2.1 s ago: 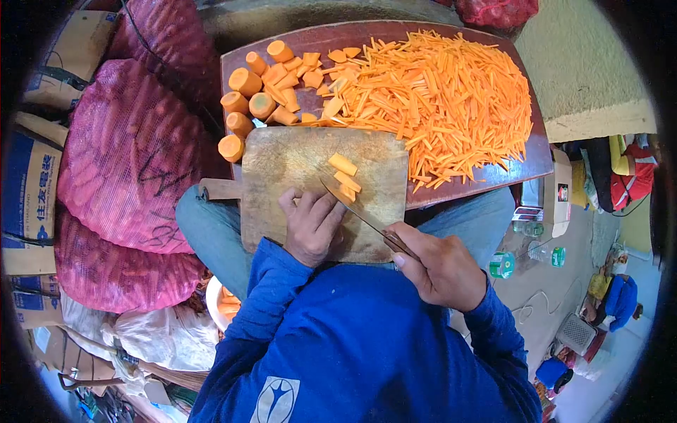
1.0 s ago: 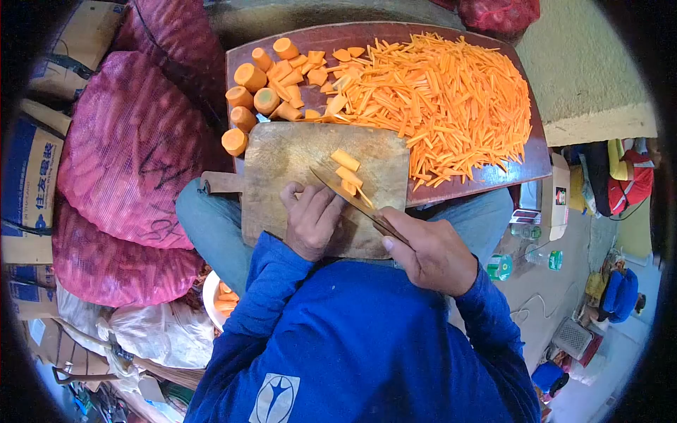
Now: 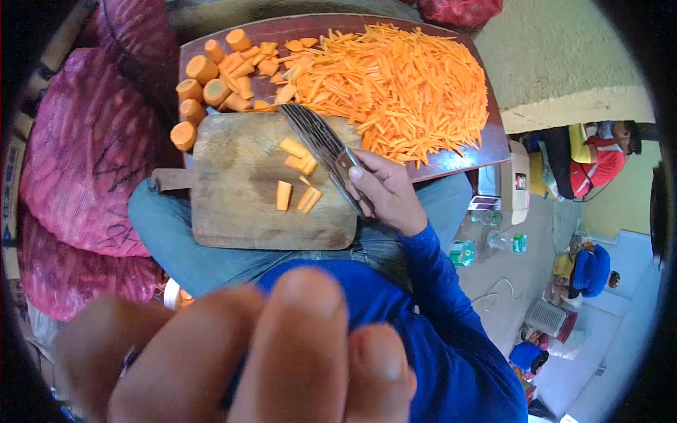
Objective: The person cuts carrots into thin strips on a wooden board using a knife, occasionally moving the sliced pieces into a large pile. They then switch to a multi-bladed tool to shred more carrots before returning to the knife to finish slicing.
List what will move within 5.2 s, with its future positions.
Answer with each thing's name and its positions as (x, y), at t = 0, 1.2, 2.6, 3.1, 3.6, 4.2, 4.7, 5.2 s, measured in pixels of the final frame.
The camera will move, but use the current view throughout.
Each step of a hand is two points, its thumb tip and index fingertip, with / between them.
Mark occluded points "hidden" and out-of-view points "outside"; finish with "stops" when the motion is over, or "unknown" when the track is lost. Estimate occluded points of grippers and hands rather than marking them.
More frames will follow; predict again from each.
knife with wooden handle: (326, 153) (338, 165) (365, 211) (357, 180) (342, 185) (312, 166) (315, 175) (314, 175)
tapered carrot slab: (295, 147) (295, 147) (304, 147) (310, 152) (306, 156) (300, 153) (301, 159) (303, 160)
thick rectangular carrot piece: hidden (259, 128) hidden (244, 130) stops
left hand: (307, 363)/(316, 325) (267, 158)/(266, 143) (309, 163)/(297, 140) (281, 160)/(286, 148) (297, 179)/(304, 162) (297, 181)/(303, 160) (297, 180)/(301, 162) (295, 186)/(299, 167)
right hand: (349, 168)/(333, 158) (359, 196)/(357, 174) (397, 238)/(383, 222) (375, 213)/(369, 194) (357, 217)/(354, 191) (333, 206)/(330, 179) (337, 212)/(335, 187) (333, 209)/(329, 185)

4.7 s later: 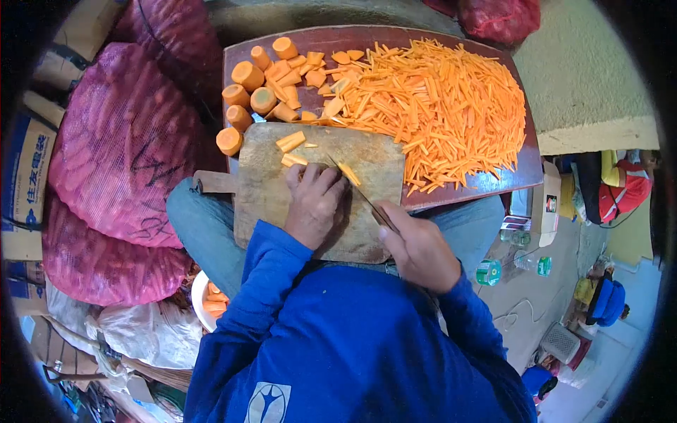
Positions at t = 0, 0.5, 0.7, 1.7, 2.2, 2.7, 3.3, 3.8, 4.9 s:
knife with wooden handle: (362, 195) (360, 193) (358, 190) (400, 155) (365, 208) (389, 199) (374, 201) (376, 214) (370, 216)
broad flat carrot slice: (333, 108) (333, 108) (333, 108) (333, 108) (334, 106) (329, 124) (344, 193) (357, 191) (354, 183)
left hand: (342, 194)/(347, 178) (339, 200)/(345, 183) (341, 198)/(346, 181) (314, 186)/(313, 172) (330, 116)/(329, 104) (328, 131)/(330, 115) (335, 208)/(342, 196) (342, 204)/(350, 187) (337, 208)/(341, 189)
right hand: (380, 232)/(380, 207) (376, 228)/(374, 204) (375, 226)/(374, 200) (407, 185)/(408, 164) (381, 252)/(382, 220) (401, 233)/(398, 212) (388, 232)/(384, 212) (394, 253)/(395, 231) (388, 247)/(386, 231)

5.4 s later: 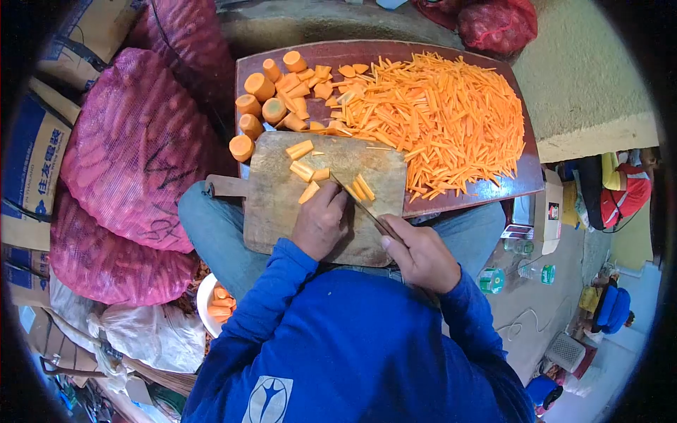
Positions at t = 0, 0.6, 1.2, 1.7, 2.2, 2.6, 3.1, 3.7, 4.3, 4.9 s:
knife with wooden handle: (365, 209) (378, 208) (395, 175) (387, 203) (381, 232) (364, 216) (367, 219) (359, 215) (367, 208) (374, 237)
short carrot piece: (320, 174) hidden hidden (360, 211) stops
left hand: (344, 209)/(347, 196) (322, 186)/(322, 173) (325, 184)/(329, 171) (345, 218)/(360, 209) (343, 231)/(353, 211) (344, 230)/(354, 210) (341, 226)/(352, 206) (345, 227)/(353, 209) (333, 223)/(340, 206) (353, 209)/(354, 182)
right hand: (384, 241)/(382, 224) (399, 240)/(394, 222) (413, 200)/(409, 187) (403, 233)/(401, 216) (398, 264)/(393, 235) (384, 253)/(380, 227) (384, 256)/(380, 228) (380, 253)/(377, 225) (386, 244)/(382, 216) (385, 272)/(382, 245)

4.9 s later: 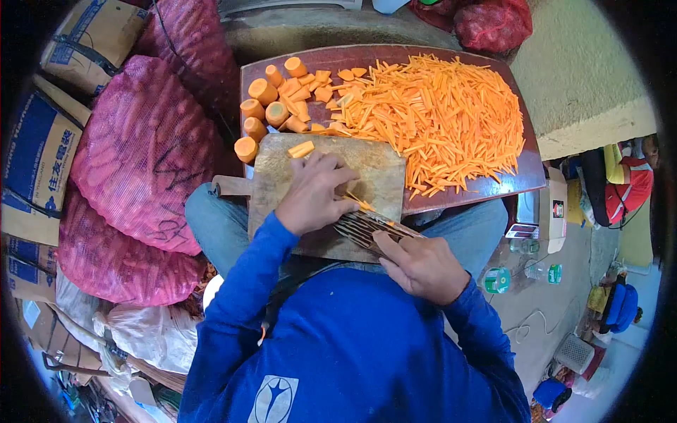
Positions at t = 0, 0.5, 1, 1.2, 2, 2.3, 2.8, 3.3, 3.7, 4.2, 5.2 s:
knife with wooden handle: (372, 231) (370, 233) (382, 191) (380, 207) (377, 216) (391, 209) (380, 220) (375, 221) (371, 218) (355, 204) (359, 212)
carrot wedge: (309, 188) (309, 188) (320, 199) (325, 198) (347, 198) stops
left hand: (352, 204)/(352, 178) (310, 184)/(308, 165) (316, 211)/(315, 189) (342, 213)/(343, 195) (350, 217)/(358, 198) (346, 214)/(358, 198) (339, 219)/(351, 202) (345, 222)/(351, 204) (345, 224)/(350, 204) (346, 221)/(350, 202) (339, 225)/(348, 204)
right hand: (384, 265)/(380, 238) (395, 261)/(388, 238) (402, 218)/(401, 197) (397, 237)/(394, 218) (393, 252)/(392, 223) (403, 244)/(404, 217) (395, 252)/(393, 227) (399, 259)/(394, 229) (389, 252)/(387, 229) (381, 243)/(380, 221) (381, 244)/(381, 224)

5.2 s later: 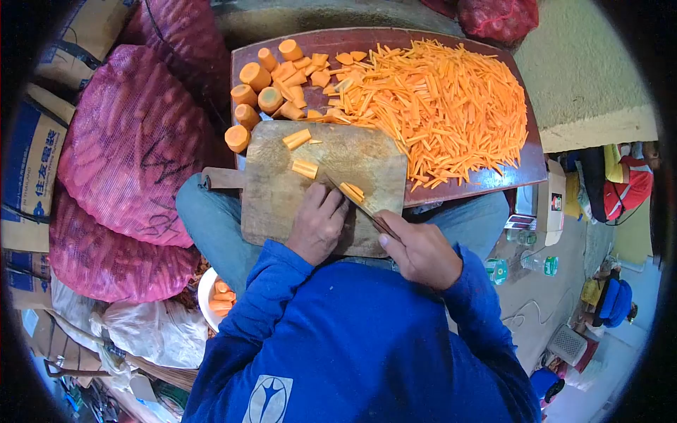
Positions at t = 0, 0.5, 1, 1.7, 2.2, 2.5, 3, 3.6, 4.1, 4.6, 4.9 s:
knife with wooden handle: (361, 206) (360, 211) (363, 215) (362, 231) (384, 194) (381, 210) (367, 196) (359, 208) (345, 198) (351, 205) (347, 205)
ridged carrot piece: (305, 168) (305, 168) (305, 168) (304, 167) (337, 186) (338, 185) (327, 176) (338, 184) stops
left hand: (338, 219)/(348, 197) (340, 215)/(347, 196) (319, 201)/(314, 190) (313, 171)/(311, 148) (337, 196)/(335, 182) (340, 201)/(339, 194) (321, 185)/(318, 177) (331, 210)/(337, 189) stops
right hand: (383, 241)/(383, 220) (380, 242)/(380, 221) (386, 252)/(388, 229) (390, 267)/(386, 241) (404, 219)/(399, 201) (400, 242)/(395, 225) (387, 227)/(381, 208) (375, 243)/(378, 219) (363, 232)/(364, 209) (370, 237)/(369, 218) (368, 236)/(369, 218)

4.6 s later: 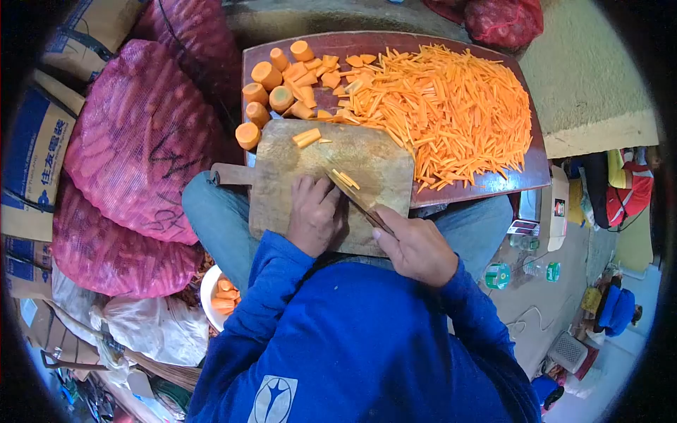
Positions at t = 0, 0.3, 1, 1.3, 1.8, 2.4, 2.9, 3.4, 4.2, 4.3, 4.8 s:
knife with wooden handle: (360, 203) (356, 203) (374, 201) (403, 169) (378, 190) (373, 199) (362, 189) stops
thick rectangular carrot piece: (307, 137) (307, 137) (312, 137) (312, 147) (359, 189) stops
left hand: (338, 204)/(341, 188) (339, 206)/(341, 191) (309, 155)/(308, 135) (315, 158)/(312, 141) (362, 210)/(361, 196) (352, 210)/(363, 191) (351, 211)/(359, 191) stops
right hand: (377, 234)/(377, 216) (376, 234)/(377, 216) (397, 225)/(391, 212) (419, 196)/(415, 182) (395, 217)/(389, 207) (389, 237)/(391, 216) (381, 225)/(384, 207) (384, 229)/(384, 213) (385, 233)/(384, 218) (380, 226)/(381, 211) (378, 225)/(375, 208)

